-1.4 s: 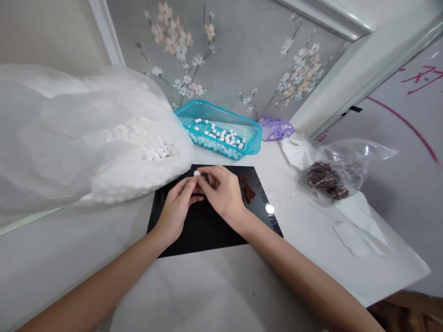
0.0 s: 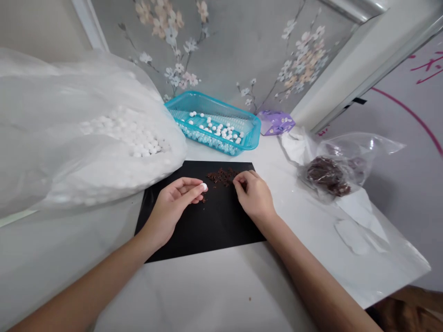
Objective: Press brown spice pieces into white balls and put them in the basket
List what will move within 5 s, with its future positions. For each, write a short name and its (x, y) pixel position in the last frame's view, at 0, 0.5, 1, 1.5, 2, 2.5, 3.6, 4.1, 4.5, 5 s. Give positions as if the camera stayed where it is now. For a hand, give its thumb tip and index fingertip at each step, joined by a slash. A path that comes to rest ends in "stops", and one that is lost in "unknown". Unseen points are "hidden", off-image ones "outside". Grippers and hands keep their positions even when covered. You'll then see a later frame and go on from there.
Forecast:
small white ball: (204, 187) (207, 190) (209, 192) (211, 194) (211, 193) (212, 195) (211, 187) (235, 135) hidden hidden
left hand: (206, 186)/(202, 184) (207, 188)/(207, 186) (210, 193)/(211, 189) (211, 194)/(212, 192) (212, 195)/(211, 191) (211, 196)/(212, 194) (207, 191)/(209, 187) (205, 192)/(208, 190) (206, 195)/(209, 194) (193, 184)/(200, 183)
right hand: (238, 181)/(235, 184) (221, 190)/(219, 191) (221, 191)/(217, 192) (218, 193)/(215, 195) (212, 202)/(212, 190) (212, 201)/(211, 197) (214, 194)/(209, 185) (233, 134)/(235, 130) (157, 144)/(150, 142) (179, 151)/(177, 144)

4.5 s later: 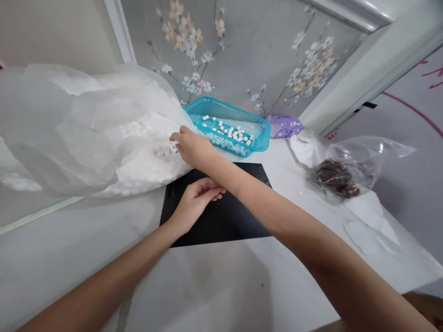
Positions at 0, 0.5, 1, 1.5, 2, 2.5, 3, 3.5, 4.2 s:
small white ball: hidden (200, 143) (223, 181) (221, 181) (222, 181) (228, 188) stops
left hand: (224, 189)/(226, 188) (212, 178)/(218, 178) (225, 182)/(224, 180) (224, 180)/(223, 178) (224, 181)/(223, 178) (231, 190)/(227, 186) (228, 189)/(227, 185) stops
right hand: (179, 143)/(171, 142) (202, 149)/(199, 143) (225, 187)/(221, 177) (237, 179)/(233, 178) (236, 182)/(234, 181) (239, 183)/(234, 182) (236, 185)/(229, 181) (228, 193)/(229, 184) (230, 191)/(229, 186)

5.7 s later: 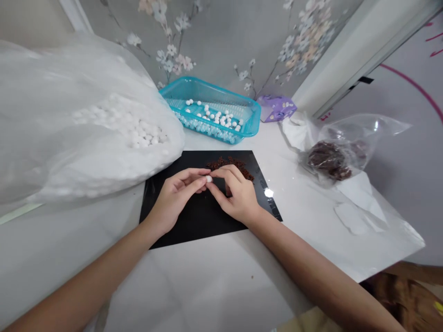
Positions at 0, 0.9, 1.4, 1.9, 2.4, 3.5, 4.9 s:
small white ball: hidden hidden (197, 170) (199, 172) (200, 174) (204, 175) (207, 180)
left hand: (209, 179)/(210, 173) (198, 178)/(199, 180) (196, 172)/(200, 173) (202, 172)/(201, 171) (202, 173)/(204, 171) (208, 176)/(209, 171) (210, 182)/(210, 175)
right hand: (209, 185)/(210, 177) (152, 132)/(149, 132) (200, 177)/(196, 168) (233, 165)/(231, 162) (232, 166)/(228, 165) (217, 169)/(215, 175) (212, 173)/(214, 179)

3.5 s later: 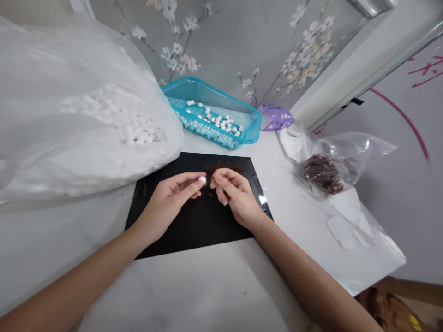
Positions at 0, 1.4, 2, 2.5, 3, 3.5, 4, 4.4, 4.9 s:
small white ball: (203, 180) (205, 185) (205, 187) (205, 188) (206, 183) (207, 186) stops
left hand: (207, 181)/(208, 175) (209, 188)/(209, 180) (210, 191)/(208, 183) (210, 192)/(210, 186) (207, 185)/(208, 181) (208, 189)/(210, 183) (209, 189)/(212, 184) (207, 186)/(210, 182) (207, 190)/(210, 186)
right hand: (217, 174)/(214, 180) (212, 179)/(213, 185) (211, 182)/(212, 186) (210, 184)/(214, 188) (204, 197)/(210, 179) (207, 192)/(211, 190) (206, 193)/(211, 189) (206, 192)/(213, 184) (206, 192)/(215, 196)

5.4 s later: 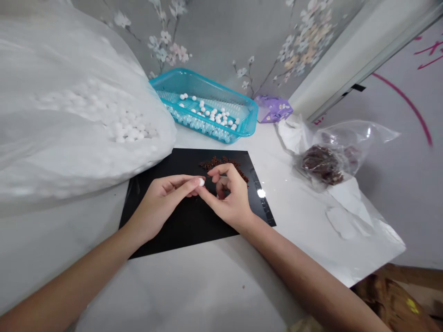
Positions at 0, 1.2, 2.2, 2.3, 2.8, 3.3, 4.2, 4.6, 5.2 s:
left hand: (201, 182)/(203, 181) (201, 182)/(198, 175) (202, 182)/(204, 182) (204, 183)/(205, 181) (204, 184)/(205, 178) (202, 183)/(204, 181) (201, 180)/(203, 175) (194, 172)/(197, 177) (197, 176)/(195, 177)
right hand: (198, 189)/(209, 177) (203, 183)/(204, 179) (198, 190)/(203, 181) (200, 188)/(205, 184) (197, 189)/(207, 190) (198, 188)/(205, 179) (197, 187)/(205, 175) (202, 183)/(200, 176) (201, 182)/(201, 177)

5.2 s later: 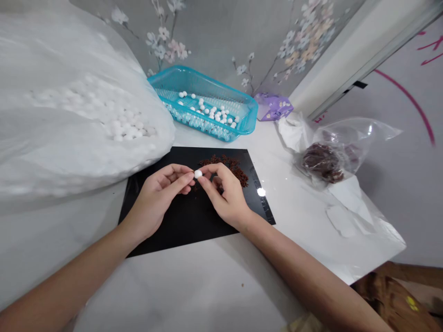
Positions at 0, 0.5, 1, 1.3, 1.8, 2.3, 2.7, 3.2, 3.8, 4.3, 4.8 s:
small white ball: (198, 173) (198, 179) (196, 177) (231, 109) hidden hidden hidden hidden hidden hidden hidden
small white ball: hidden hidden hidden hidden hidden hidden (199, 176) (194, 171) (201, 175) (207, 183) (208, 183)
left hand: (196, 174)/(194, 175) (194, 175)/(194, 175) (191, 171)/(187, 165) (182, 169)/(179, 165) (161, 165)/(161, 168) (167, 165)/(170, 167) (199, 177)/(197, 172) (198, 173)/(188, 167) (204, 180)/(199, 172) (209, 190)/(205, 180) (210, 191)/(207, 183)
right hand: (200, 180)/(199, 175) (200, 187)/(197, 179) (200, 184)/(197, 177) (233, 113)/(230, 111) (112, 139)/(113, 131) (138, 123)/(131, 117) (197, 185)/(197, 173) (236, 170)/(233, 169) (232, 163)/(230, 168) (221, 176)/(218, 177) (216, 180)/(213, 182)

